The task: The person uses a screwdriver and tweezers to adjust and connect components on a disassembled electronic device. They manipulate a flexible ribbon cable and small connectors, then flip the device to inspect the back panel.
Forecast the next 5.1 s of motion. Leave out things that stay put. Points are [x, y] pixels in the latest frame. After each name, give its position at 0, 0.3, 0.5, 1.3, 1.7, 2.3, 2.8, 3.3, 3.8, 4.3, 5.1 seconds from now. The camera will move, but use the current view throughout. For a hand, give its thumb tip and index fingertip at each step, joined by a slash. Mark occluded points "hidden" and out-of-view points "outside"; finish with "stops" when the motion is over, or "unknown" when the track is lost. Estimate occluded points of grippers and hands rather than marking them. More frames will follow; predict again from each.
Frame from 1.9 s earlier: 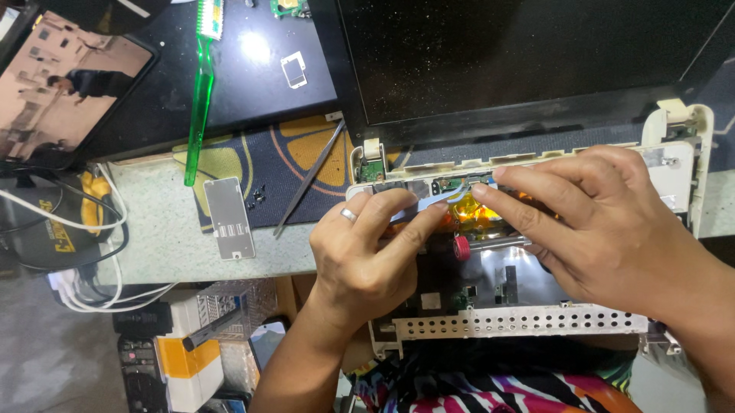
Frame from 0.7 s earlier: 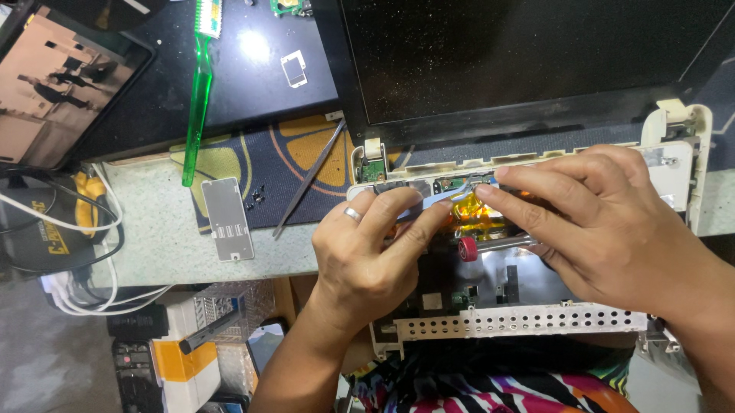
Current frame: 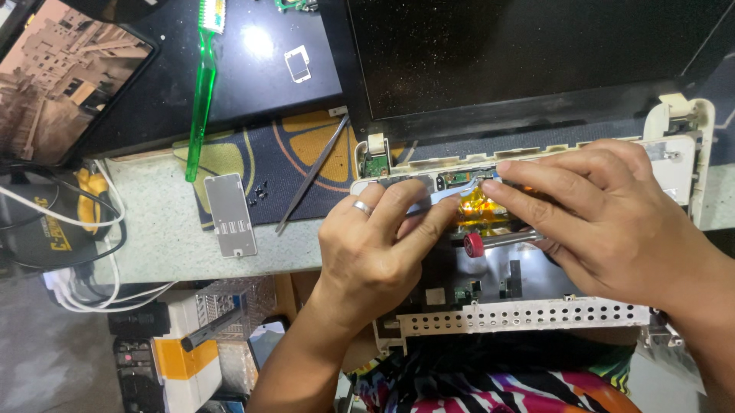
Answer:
silver screwdriver with red cap: [525, 236] [527, 236] [524, 234] [522, 232] [519, 237] [513, 234] [517, 236] [518, 235] [516, 236] [521, 233] [553, 223]
right hand: [532, 230]/[491, 193] [533, 229]/[491, 190] [535, 228]/[492, 189] [524, 225]/[489, 188] [530, 221]/[487, 189] [519, 223]/[486, 183] [522, 228]/[485, 189] [527, 220]/[487, 186] [520, 223]/[490, 185] [526, 223]/[493, 181] [544, 226]/[516, 182]

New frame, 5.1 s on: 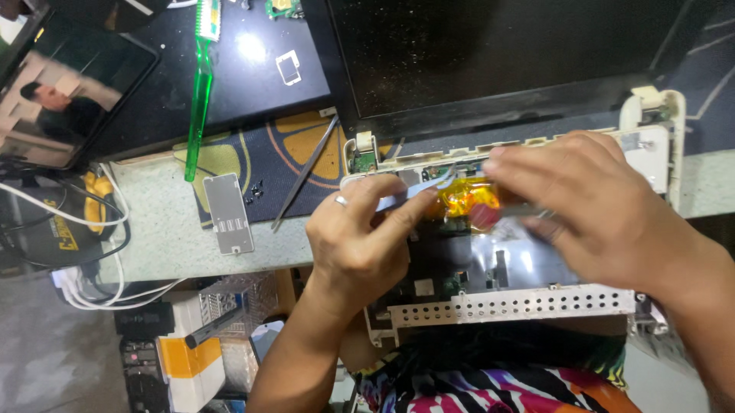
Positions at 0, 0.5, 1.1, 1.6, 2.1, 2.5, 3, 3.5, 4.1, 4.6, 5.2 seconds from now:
light blue curved tweezers: [410, 193] [425, 184] [429, 188] [428, 187] [433, 188] [463, 184] [468, 178] [472, 175] stops
silver screwdriver with red cap: [533, 212] [523, 218] [515, 212] [524, 218] [524, 234] [523, 231] [522, 231] [520, 230] [522, 229] [524, 224] [523, 223]
small white ribbon cable with blue tip: [471, 177] [479, 166] hidden hidden [482, 169] [481, 171] [483, 168] [482, 167] [484, 170] [483, 163] [481, 164]
left hand: [400, 209]/[431, 185] [424, 200]/[446, 179] [424, 206]/[447, 182] [421, 203]/[452, 179] [416, 205]/[458, 177] [438, 204]/[454, 179] [431, 199]/[455, 174] [436, 199]/[463, 175] [450, 193]/[462, 177] [450, 199]/[458, 179] [454, 193]/[465, 175]
right hand: [526, 216]/[496, 173] [541, 215]/[496, 168] [529, 216]/[488, 158] [532, 220]/[495, 169] [533, 220]/[501, 187] [529, 215]/[497, 179] [531, 216]/[497, 179] [533, 216]/[498, 176] [529, 215]/[500, 178] [520, 210]/[496, 179] [517, 210]/[494, 179]

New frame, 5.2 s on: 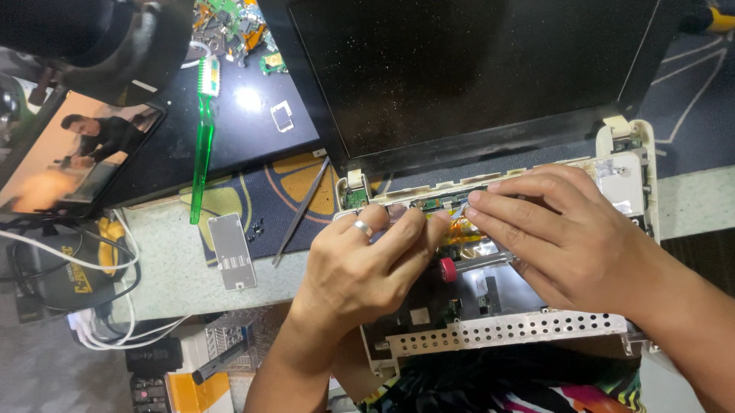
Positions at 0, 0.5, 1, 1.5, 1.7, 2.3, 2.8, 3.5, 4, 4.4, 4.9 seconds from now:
silver screwdriver with red cap: [503, 258] [505, 259] [496, 244] [499, 247] [501, 249] [495, 243] [484, 245] [485, 244] [541, 248] [620, 206] [579, 228]
right hand: [499, 245]/[473, 216] [509, 246]/[473, 217] [505, 247]/[469, 207] [507, 248]/[474, 210] [508, 245]/[474, 211] [509, 239]/[478, 203] [499, 239]/[482, 199] [500, 243]/[475, 195] [541, 232]/[519, 202] [549, 204]/[544, 187] [530, 226]/[531, 213]

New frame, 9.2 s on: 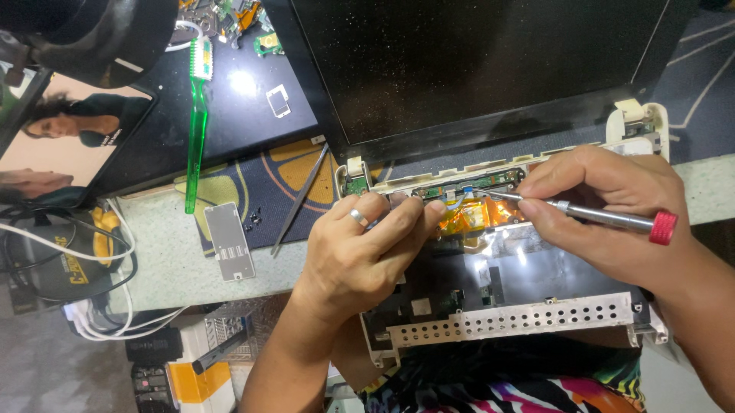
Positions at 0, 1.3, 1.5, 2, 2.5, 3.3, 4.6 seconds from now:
light blue curved tweezers: [449, 206] [447, 203] [447, 204] [443, 204] [440, 204] hidden [476, 270]
left hand: [429, 225]/[438, 201] [429, 221]/[436, 200] [429, 220]/[436, 199] [422, 224]/[435, 202] [423, 217]/[430, 198] [455, 237]/[472, 195] [466, 238]/[468, 193]

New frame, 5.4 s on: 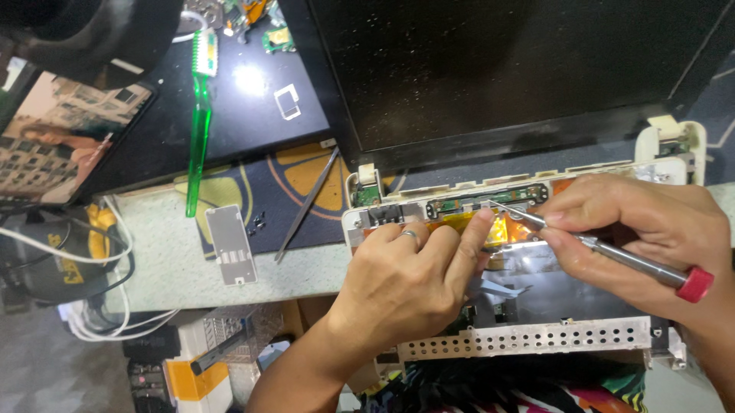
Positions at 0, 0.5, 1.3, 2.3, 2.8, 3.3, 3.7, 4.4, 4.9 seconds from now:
light blue curved tweezers: [489, 286] [482, 287] [480, 289] [473, 294] [468, 291] [477, 281] [443, 266] [378, 238] [309, 213]
silver screwdriver with red cap: [601, 247] [595, 238] [548, 245] [538, 254] [594, 214] [558, 242] [533, 249] [625, 215] [683, 222]
left hand: [480, 256]/[486, 205] [473, 260]/[479, 208] [472, 260]/[475, 210] [472, 257]/[475, 216] [471, 257]/[477, 223] [467, 242]/[460, 203] [457, 239]/[458, 203] [390, 256]/[380, 221] [317, 224]/[278, 188]
right hand: [552, 239]/[555, 221] [555, 246]/[554, 216] [508, 263]/[491, 227] [507, 269]/[479, 213] [552, 221]/[520, 202] [518, 251]/[501, 215] [506, 263]/[485, 216] [572, 222]/[555, 199] [634, 239]/[630, 230]

